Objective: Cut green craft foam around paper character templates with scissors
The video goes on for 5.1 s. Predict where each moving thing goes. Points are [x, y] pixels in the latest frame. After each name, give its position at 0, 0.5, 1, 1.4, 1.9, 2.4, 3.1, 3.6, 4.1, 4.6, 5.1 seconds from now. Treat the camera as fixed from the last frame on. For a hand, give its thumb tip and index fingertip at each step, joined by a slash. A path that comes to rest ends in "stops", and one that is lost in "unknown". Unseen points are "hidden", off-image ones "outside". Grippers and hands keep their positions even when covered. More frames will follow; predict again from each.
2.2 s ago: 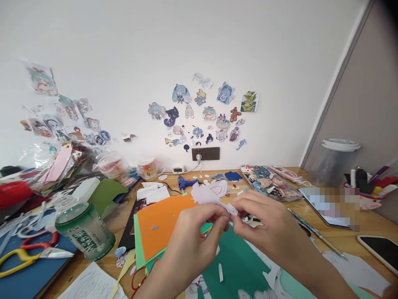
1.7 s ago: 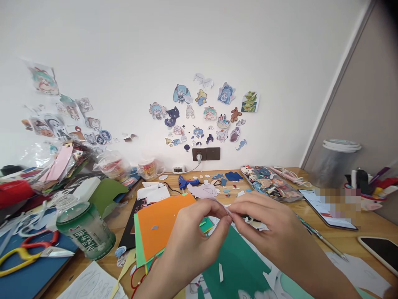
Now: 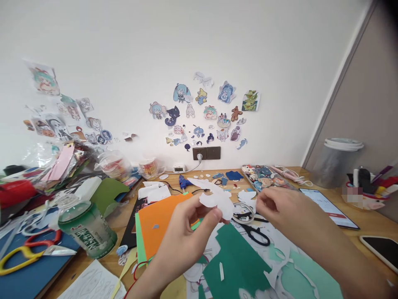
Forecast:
white paper character template: [216, 199] [232, 228] [236, 230] [248, 222] [228, 212] [231, 215] [231, 222] [231, 221] [232, 207] [245, 221] [243, 215]
left hand: [220, 209]/[224, 217] [227, 240]/[236, 248] [227, 217]/[224, 237] [226, 210]/[226, 230] [224, 204]/[228, 213] [225, 210]/[230, 217] [226, 211]/[230, 220] [224, 210]/[227, 220] [216, 193]/[215, 204] [227, 207]/[235, 207] [249, 246]/[258, 268]
right hand: [262, 199]/[272, 214] [241, 210]/[230, 202] [237, 217]/[230, 206] [248, 193]/[251, 189] [235, 202]/[230, 206] [238, 203]/[235, 214] [242, 205]/[235, 216] [237, 207]/[232, 217] [289, 195]/[295, 207] [248, 196]/[245, 187] [261, 210]/[267, 217]

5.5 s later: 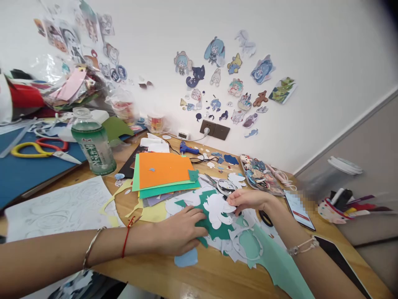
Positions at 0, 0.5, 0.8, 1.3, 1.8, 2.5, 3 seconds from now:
white paper character template: [219, 209] [213, 219] stops
left hand: [200, 242]/[208, 240] [193, 236]/[194, 240] [193, 236]/[195, 236] [194, 238]/[204, 221] [197, 242]/[204, 223] [203, 251]/[216, 233] [206, 253]/[216, 234]
right hand: [225, 204]/[231, 208] [219, 210]/[226, 213] [218, 210]/[225, 214] [215, 210]/[222, 214] [219, 210]/[209, 206] [218, 230]/[211, 212] [217, 227]/[212, 212]

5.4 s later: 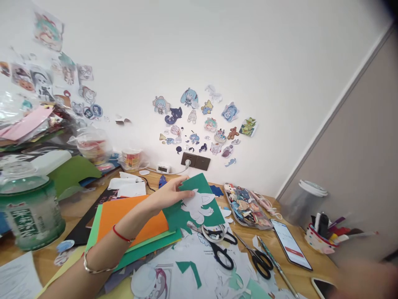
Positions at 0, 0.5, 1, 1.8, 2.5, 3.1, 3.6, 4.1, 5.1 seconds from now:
white paper character template: [198, 206] [190, 193] [191, 200] [188, 182] [200, 201] hidden hidden [193, 227] [205, 228]
dark green craft foam sheet: [193, 205] [187, 194] [189, 198] [187, 185] [196, 201] [198, 191] [183, 221] [197, 237] [196, 227]
large black-handled scissors: [213, 244] [210, 241] [218, 239] [279, 186] [293, 193] [230, 238] [221, 251] [203, 262] [203, 262]
left hand: [198, 191]/[199, 185] [190, 175]/[188, 172] [191, 180]/[190, 178] [182, 164]/[179, 163] [196, 177]/[189, 183] [191, 179]/[190, 185] [167, 173]/[156, 187] [193, 188]/[196, 192] [201, 187]/[184, 206]

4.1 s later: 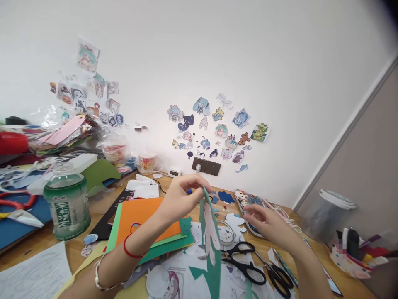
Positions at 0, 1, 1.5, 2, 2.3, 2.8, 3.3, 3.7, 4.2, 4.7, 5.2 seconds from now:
white paper character template: [210, 228] [220, 231] [215, 220] [216, 222] [218, 222] [220, 220] [234, 223] [240, 220] [244, 224] [215, 237] [215, 209]
dark green craft foam sheet: [211, 241] [208, 231] [206, 215] [206, 220] [206, 219] [203, 212] [199, 197] [203, 196] [208, 194] [206, 237] [205, 218]
left hand: [208, 190]/[212, 194] [216, 191]/[200, 208] [208, 185]/[193, 197] [206, 185]/[193, 196] [207, 184]/[193, 197] [202, 176]/[187, 190] [192, 169]/[181, 183] [193, 169]/[187, 184] [193, 168]/[189, 182] [211, 190]/[197, 201] [205, 180]/[197, 193]
right hand: [244, 214]/[241, 213] [230, 207]/[229, 211] [233, 220]/[221, 221] [232, 218]/[222, 224] [236, 223]/[225, 232] [245, 226]/[238, 239] [270, 253]/[266, 269] [275, 248]/[270, 261] [284, 260]/[275, 270] [241, 228]/[226, 237] [225, 220]/[225, 213]

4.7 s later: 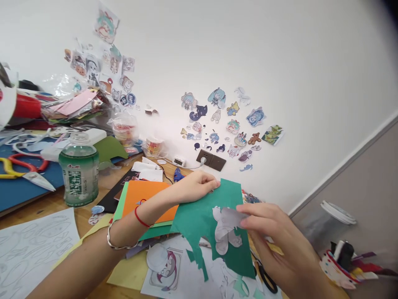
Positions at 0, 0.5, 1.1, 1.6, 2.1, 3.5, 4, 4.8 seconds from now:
white paper character template: [228, 228] [228, 201] [236, 207] [237, 196] [262, 195] [268, 186] [274, 202] [210, 239]
dark green craft foam sheet: [215, 226] [215, 209] [211, 199] [211, 197] [248, 185] [229, 180] [228, 187] [214, 185]
left hand: [224, 183]/[209, 191] [219, 173]/[208, 184] [216, 165]/[207, 180] [212, 160]/[216, 173] [247, 208]/[240, 202] [224, 175]/[213, 179] [220, 181]/[216, 184] [211, 175]/[209, 175]
right hand: [255, 223]/[242, 229] [238, 214]/[240, 206] [217, 212]/[223, 211] [225, 204]/[219, 200] [244, 193]/[237, 214] [268, 196]/[265, 217] [280, 199]/[286, 197] [229, 243]/[226, 227]

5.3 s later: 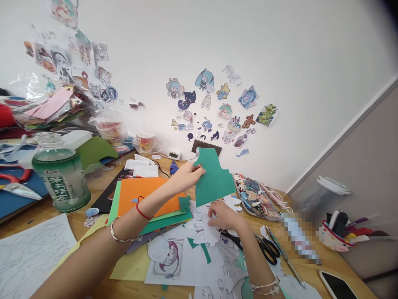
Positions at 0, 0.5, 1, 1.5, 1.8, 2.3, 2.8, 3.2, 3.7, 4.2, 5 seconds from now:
white paper character template: [206, 226] [223, 229] [235, 195] [237, 197] [241, 194] [244, 195] [234, 259] outside outside outside outside
dark green craft foam sheet: [213, 178] [212, 177] [218, 190] [222, 200] [223, 214] [233, 228] outside stops
left hand: [207, 171]/[206, 170] [206, 169]/[205, 168] [213, 178]/[214, 178] [217, 181]/[220, 172] [226, 199]/[225, 196] [215, 204]/[214, 211] [182, 293]/[186, 281] outside outside outside outside
right hand: [207, 220]/[209, 218] [228, 224]/[235, 218] [240, 188]/[249, 189] [241, 188]/[248, 190] [244, 186]/[248, 186] [244, 190]/[249, 188] [232, 246]/[242, 244] [222, 291]/[233, 292] [221, 287]/[229, 290] [221, 292]/[226, 290] [230, 290]/[233, 264]

